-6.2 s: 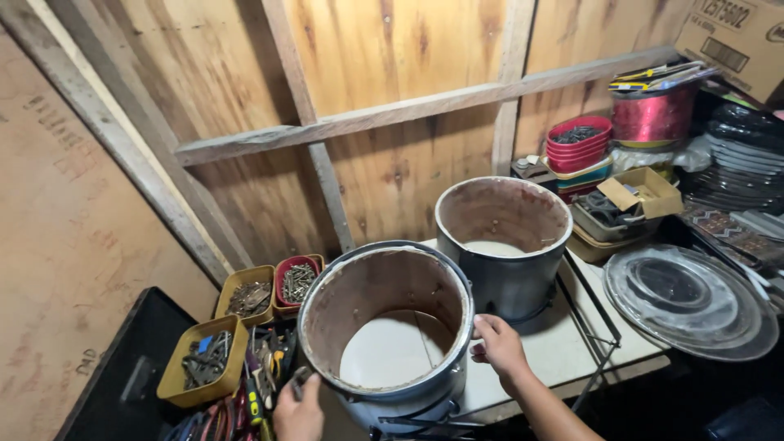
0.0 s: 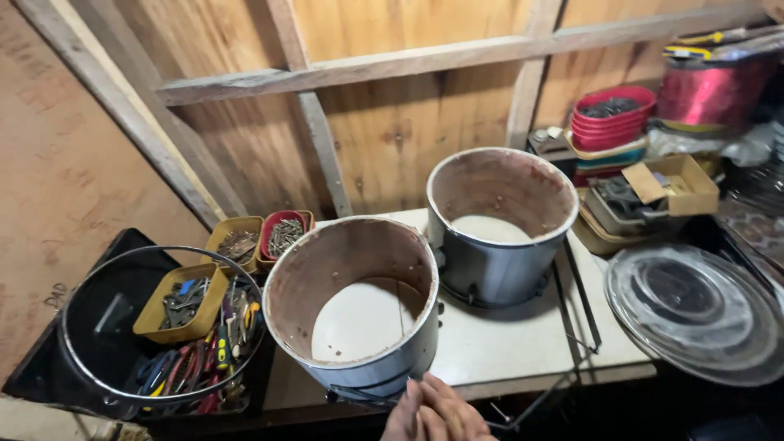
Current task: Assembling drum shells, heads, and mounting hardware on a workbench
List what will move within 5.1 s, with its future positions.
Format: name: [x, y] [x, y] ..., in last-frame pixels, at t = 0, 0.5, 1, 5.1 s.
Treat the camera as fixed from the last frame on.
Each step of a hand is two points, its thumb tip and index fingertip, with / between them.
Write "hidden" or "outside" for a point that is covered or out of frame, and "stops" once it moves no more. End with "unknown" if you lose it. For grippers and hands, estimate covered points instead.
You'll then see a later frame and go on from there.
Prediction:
left hand: [412, 378]/[436, 387] [487, 418]/[471, 368] [471, 411]/[484, 386] unknown

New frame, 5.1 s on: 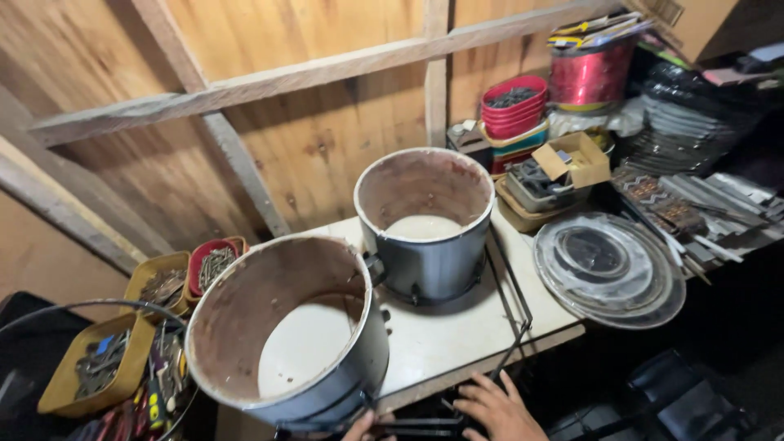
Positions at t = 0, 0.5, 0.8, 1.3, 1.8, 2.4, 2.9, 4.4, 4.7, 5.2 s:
pair of gray drum shells joined by a black metal frame: hidden [352, 292] [319, 281] [314, 263] [351, 249] [441, 226] [469, 228] [375, 284] [365, 272] [361, 268]
right hand: [465, 433]/[455, 403] [488, 417]/[495, 344] [497, 326]/[501, 281] [414, 204]/[415, 169] [554, 195]/[588, 140] unknown

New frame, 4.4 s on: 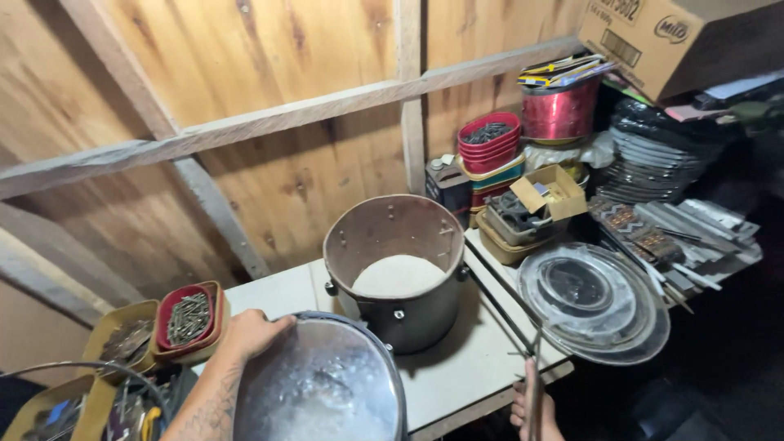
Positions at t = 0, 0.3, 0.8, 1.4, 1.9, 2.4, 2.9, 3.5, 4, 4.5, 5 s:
pair of gray drum shells joined by a black metal frame: [365, 325] [355, 311] stops
metal drum hoop: [61, 410] [61, 410] [61, 410] [61, 410] [61, 410] [61, 410] [61, 410] [61, 410] [61, 410] [61, 410] outside
left hand: [294, 314]/[266, 332] [305, 275]/[287, 277] [231, 372]/[210, 363] [228, 403]/[207, 393] [289, 385]/[263, 353] [326, 380]/[321, 351] [331, 378]/[323, 355] [337, 383]/[316, 343] [349, 389]/[327, 344] [287, 371]/[264, 352] outside
right hand: [529, 357]/[516, 384] [508, 337]/[500, 355] [547, 336]/[549, 332] [440, 359]/[443, 356] stops

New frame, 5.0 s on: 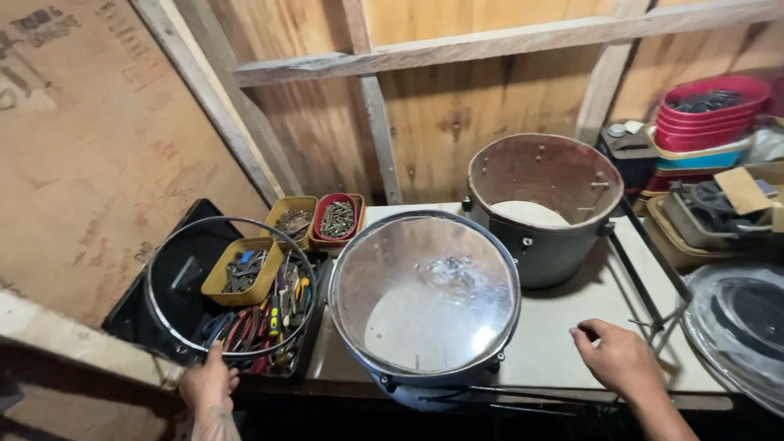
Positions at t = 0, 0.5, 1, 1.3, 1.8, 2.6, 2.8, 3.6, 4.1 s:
metal drum hoop: [230, 287] [262, 236] [294, 183] [429, 134] [553, 170] [555, 169] stops

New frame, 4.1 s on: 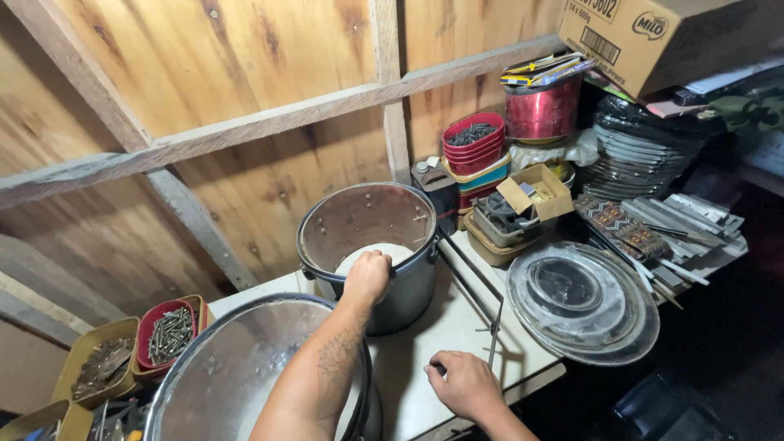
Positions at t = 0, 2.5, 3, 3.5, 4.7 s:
pair of gray drum shells joined by a black metal frame: [328, 309] [338, 315] [342, 322] [352, 328] [352, 328]
metal drum hoop: [368, 232] [409, 270] [409, 270] [409, 270] [429, 265]
right hand: [428, 369]/[433, 370] [489, 439]/[488, 388] outside outside/[424, 390] [483, 276]/[505, 246]

